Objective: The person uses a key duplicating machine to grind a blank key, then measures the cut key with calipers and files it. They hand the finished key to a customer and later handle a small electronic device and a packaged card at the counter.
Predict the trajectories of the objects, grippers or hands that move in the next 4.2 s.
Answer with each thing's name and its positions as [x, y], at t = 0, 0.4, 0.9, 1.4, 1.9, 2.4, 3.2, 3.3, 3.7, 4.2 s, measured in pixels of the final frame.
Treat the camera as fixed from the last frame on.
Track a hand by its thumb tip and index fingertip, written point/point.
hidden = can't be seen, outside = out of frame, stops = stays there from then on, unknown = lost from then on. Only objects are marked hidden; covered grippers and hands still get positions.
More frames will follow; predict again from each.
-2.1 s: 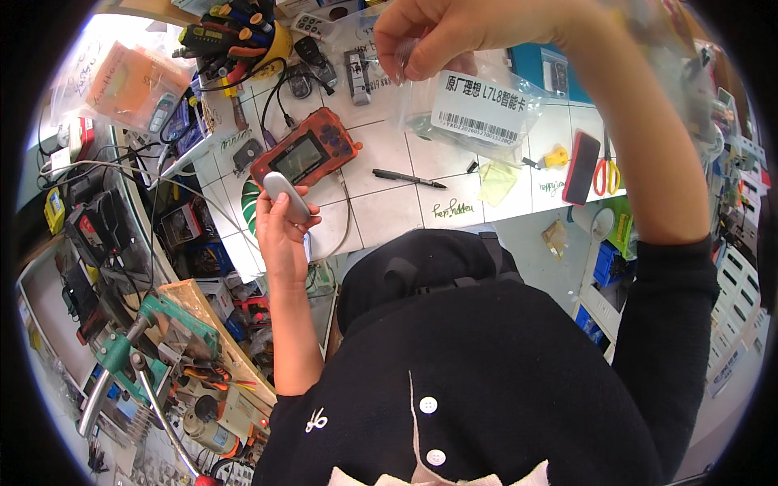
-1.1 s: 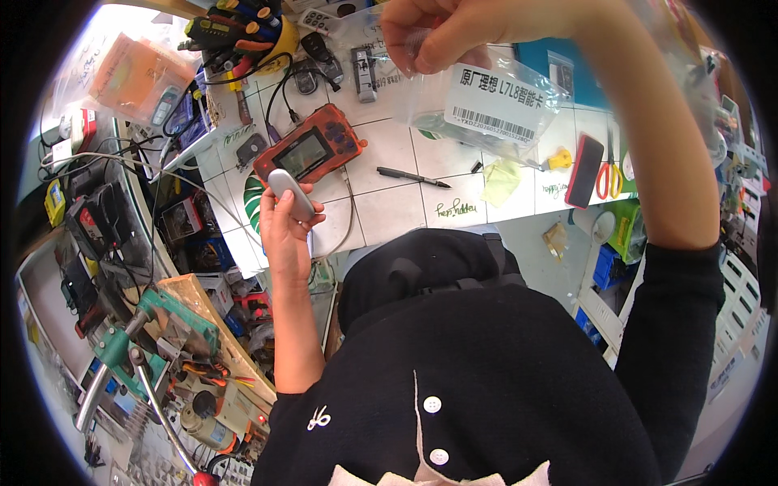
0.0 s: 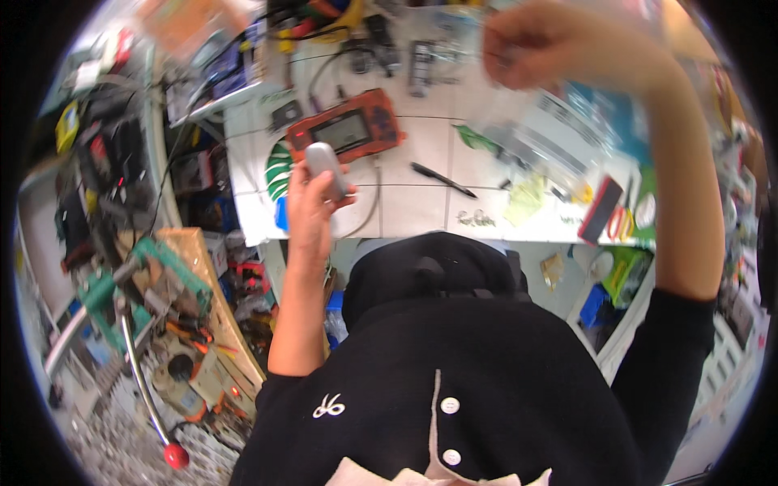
silver oval key fob: [326, 170] [313, 175] [307, 171] stops
clear zip bag with barcode label: [547, 128] [504, 188] [463, 214] stops
left hand: [327, 171]/[324, 156] [315, 175]/[308, 166] [308, 170]/[297, 160] [296, 155]/[297, 155] [299, 151]/[296, 156] [300, 151]/[297, 157] [300, 151]/[296, 156] [300, 151]/[297, 156] [297, 154]/[297, 157] [310, 167]/[298, 157]
right hand: [520, 85]/[517, 82] [491, 153]/[488, 150] [453, 183]/[456, 185] [455, 185]/[455, 186] [455, 185]/[452, 184] stops

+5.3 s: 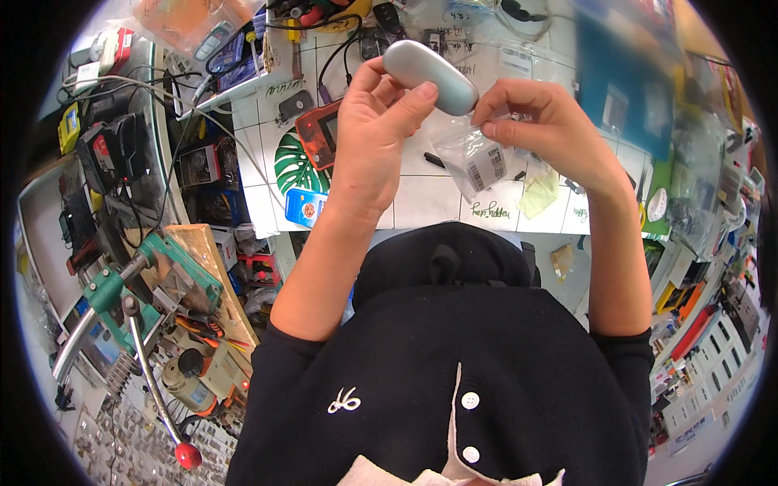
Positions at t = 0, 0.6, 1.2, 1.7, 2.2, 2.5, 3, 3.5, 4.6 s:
silver oval key fob: [430, 77] [444, 78] [456, 73] [498, 54] [543, 83] [546, 73] [573, 69] [614, 197] [631, 120]
clear zip bag with barcode label: [478, 158] [493, 149] [516, 134] [530, 97] [559, 92] [572, 84] [600, 86] [617, 196] [633, 118]
left hand: [431, 86]/[412, 62] [440, 79]/[426, 61] [457, 72]/[444, 56] [498, 59]/[477, 34] [541, 60]/[521, 31] [538, 35]/[527, 27] [574, 31]/[560, 25] [616, 167]/[611, 159] [626, 109]/[620, 100]
right hand: [490, 129]/[482, 124] [506, 118]/[497, 113] [505, 99]/[494, 95] [531, 61]/[521, 51] [574, 40]/[565, 29] [582, 28]/[570, 28] [609, 36]/[596, 30] [632, 178]/[628, 175] [596, 229]/[589, 228]

